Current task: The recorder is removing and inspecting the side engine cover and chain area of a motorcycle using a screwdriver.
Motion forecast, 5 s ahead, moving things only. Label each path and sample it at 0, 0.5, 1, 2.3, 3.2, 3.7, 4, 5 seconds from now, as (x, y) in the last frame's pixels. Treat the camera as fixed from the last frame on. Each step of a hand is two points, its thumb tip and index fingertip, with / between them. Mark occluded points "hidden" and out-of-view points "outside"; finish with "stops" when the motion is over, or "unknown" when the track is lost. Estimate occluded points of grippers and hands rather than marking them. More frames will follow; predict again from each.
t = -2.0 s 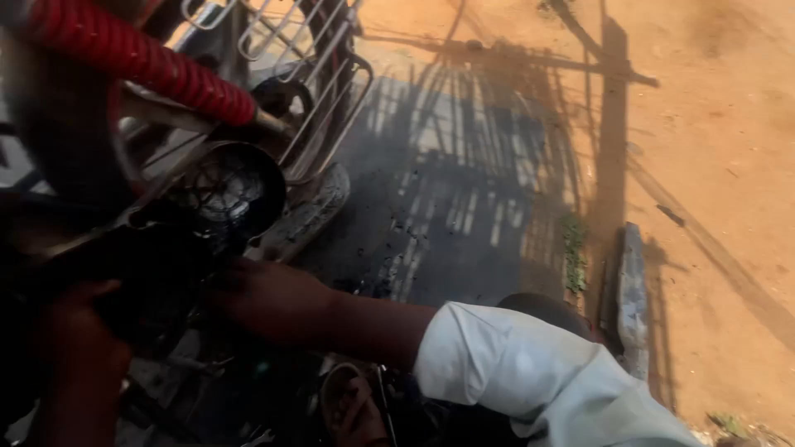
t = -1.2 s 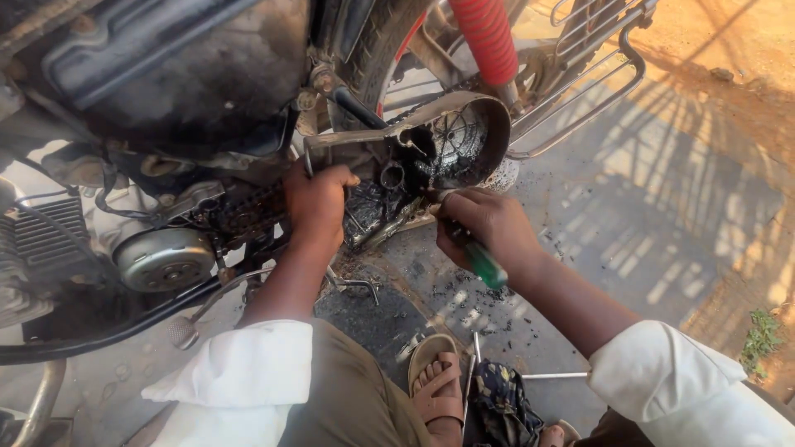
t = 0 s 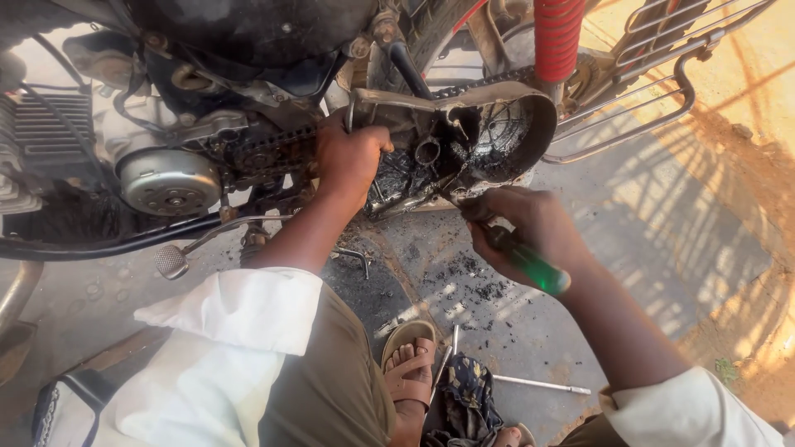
green-handled screwdriver: (499, 238) (482, 253) (510, 230) (491, 224) (510, 234) (472, 258) (507, 219) (557, 210)
left hand: (387, 139)/(383, 126) (386, 141)/(379, 132) (383, 140)/(378, 132) (385, 136)/(375, 125) (380, 138)/(368, 124) (391, 134)/(364, 113) stops
right hand: (481, 228)/(480, 217) (455, 234)/(456, 230) (462, 233)/(466, 228) (450, 221)/(455, 219) (456, 225)/(460, 217) (453, 220)/(454, 222) (461, 216)/(463, 213) (501, 188)/(504, 185)

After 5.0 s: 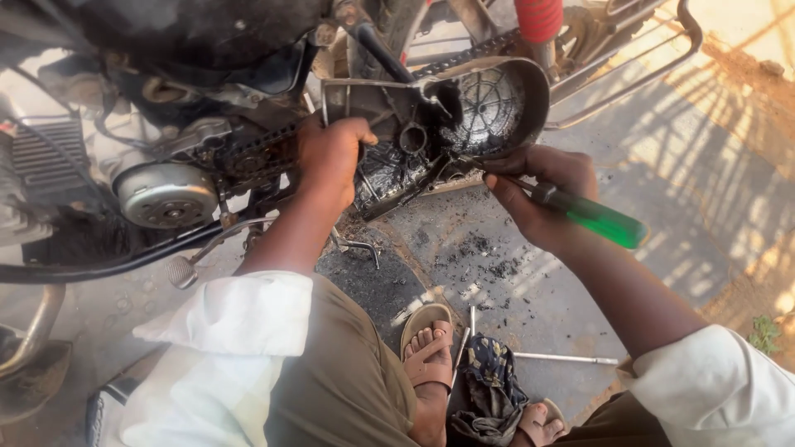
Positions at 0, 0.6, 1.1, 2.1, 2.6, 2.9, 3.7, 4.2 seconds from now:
silver engine side cover with greasy interior: (429, 133) (436, 143) (546, 173) hidden hidden hidden (498, 159) (493, 149)
green-handled screwdriver: (544, 195) (586, 163) (701, 221) (596, 174) (602, 180) (634, 195) (658, 214) (658, 212)
left hand: (366, 136)/(347, 116) (378, 143)/(372, 123) (499, 196)/(515, 189) unknown
right hand: (483, 179)/(487, 175) (518, 173)/(523, 168) (638, 230)/(640, 227) (571, 183)/(571, 181) (577, 189)/(576, 186) (601, 206)/(601, 206) (624, 218)/(628, 216) (623, 220)/(628, 220)

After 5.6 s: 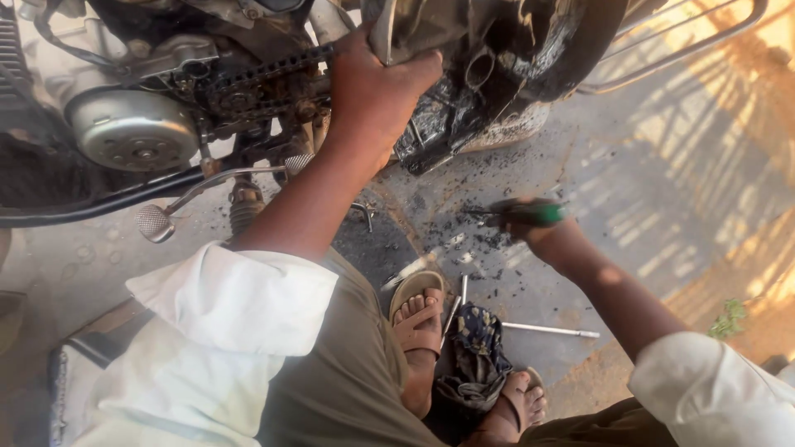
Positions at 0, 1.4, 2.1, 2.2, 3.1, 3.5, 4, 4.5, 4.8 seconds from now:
silver engine side cover with greasy interior: (491, 62) (497, 71) (493, 58) (493, 60) (495, 70) (488, 73) (475, 60) (451, 75) (452, 74)
green-handled screwdriver: (512, 214) (355, 252) hidden hidden (372, 264) (349, 264) (376, 290) (569, 312) (578, 280)
left hand: (435, 66)/(419, 43) (438, 59)/(426, 49) (435, 64)/(425, 54) (435, 64)/(426, 54) (438, 64)/(426, 49) (429, 61)/(420, 57) (413, 48)/(406, 25) (398, 62)/(387, 35) (401, 60)/(393, 39)
right hand: (502, 217)/(492, 210) (351, 227)/(345, 230) (343, 230)/(343, 228) (340, 228)/(341, 224) (358, 247)/(352, 239) (344, 236)/(336, 237) (371, 283)/(360, 274) (562, 306)/(518, 278) (539, 276)/(534, 286)

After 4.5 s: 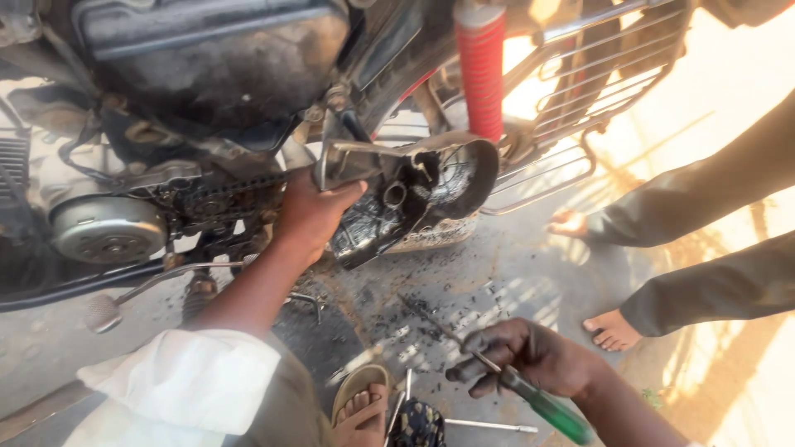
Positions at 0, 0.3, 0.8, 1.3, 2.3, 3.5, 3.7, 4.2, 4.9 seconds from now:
silver engine side cover with greasy interior: (404, 195) (404, 195) (423, 185) (436, 173) (438, 176) (451, 183) (449, 182) (447, 185) (441, 182)
green-handled screwdriver: (503, 375) (508, 348) (541, 271) (512, 282) (510, 278) (517, 271) (514, 280) (503, 275) (509, 262)
left hand: (365, 186)/(358, 168) (368, 186)/(362, 172) (400, 173)/(389, 157) (431, 173)/(406, 148) (431, 161)/(399, 135) (429, 159)/(404, 127) (428, 158)/(398, 128) (426, 158)/(403, 126) (412, 149)/(394, 128)
right hand: (497, 370)/(463, 349) (477, 345)/(477, 355) (496, 260)/(488, 251) (461, 247)/(461, 234) (457, 240)/(461, 238) (458, 247)/(464, 247) (452, 253)/(462, 253) (437, 254)/(453, 253) (441, 239)/(458, 242)

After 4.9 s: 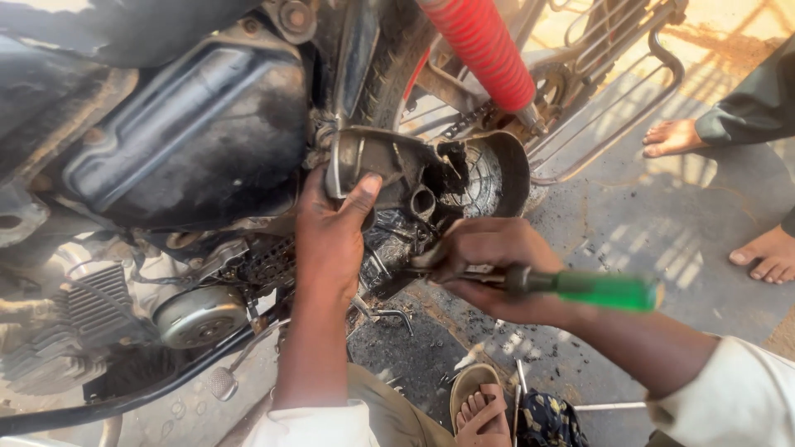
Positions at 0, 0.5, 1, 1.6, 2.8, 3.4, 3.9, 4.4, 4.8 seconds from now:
silver engine side cover with greasy interior: (425, 199) (405, 210) (406, 207) (410, 210) (391, 221) (406, 217) (420, 237) (373, 185) (418, 190)
green-handled screwdriver: (519, 279) (495, 226) (528, 197) (556, 218) (507, 258) (500, 273) (529, 237) (772, 168) (758, 177)
left hand: (377, 178)/(359, 156) (355, 175)/(359, 165) (334, 173)/(359, 174) (340, 169)/(364, 178) (329, 176)/(346, 174) (340, 179)/(347, 176) (358, 181)/(372, 191) (256, 169)/(276, 159) (314, 188)/(329, 167)
right hand: (433, 272)/(453, 271) (424, 217)/(444, 218) (425, 206)/(447, 207) (448, 207)/(473, 205) (443, 214)/(451, 219) (441, 224)/(439, 226) (461, 220)/(469, 215) (588, 133)/(626, 129) (595, 147)/(622, 143)

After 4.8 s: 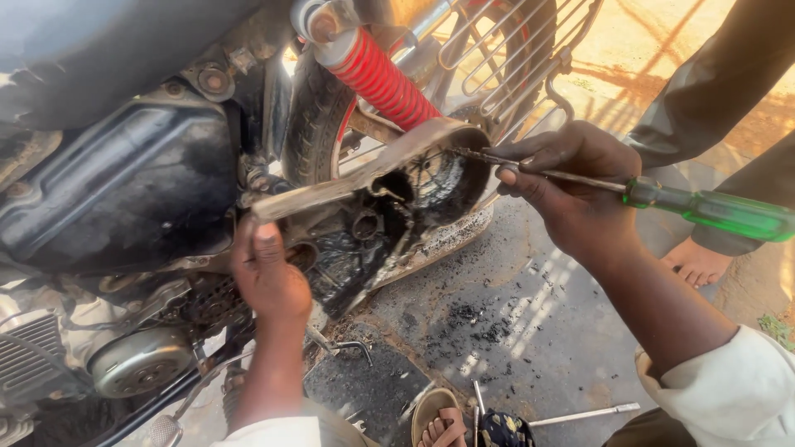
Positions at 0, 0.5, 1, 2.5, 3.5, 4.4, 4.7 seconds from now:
silver engine side cover with greasy interior: (370, 221) (402, 222) (389, 229) (377, 237) (376, 248) (372, 252) (366, 251)
green-handled screwdriver: (636, 192) (493, 264) (462, 277) (456, 264) (486, 221) (505, 236) (505, 260)
left hand: (270, 227)/(285, 206) (311, 216)/(333, 200) (310, 213)/(340, 214) (306, 214)/(333, 210) (311, 223)/(337, 240) stops
right hand: (512, 175)/(532, 171) (432, 240)/(443, 232) (397, 229)/(410, 233) (395, 226)/(401, 234) (391, 223)/(401, 223) (419, 255)/(430, 252) (402, 249)/(410, 244)

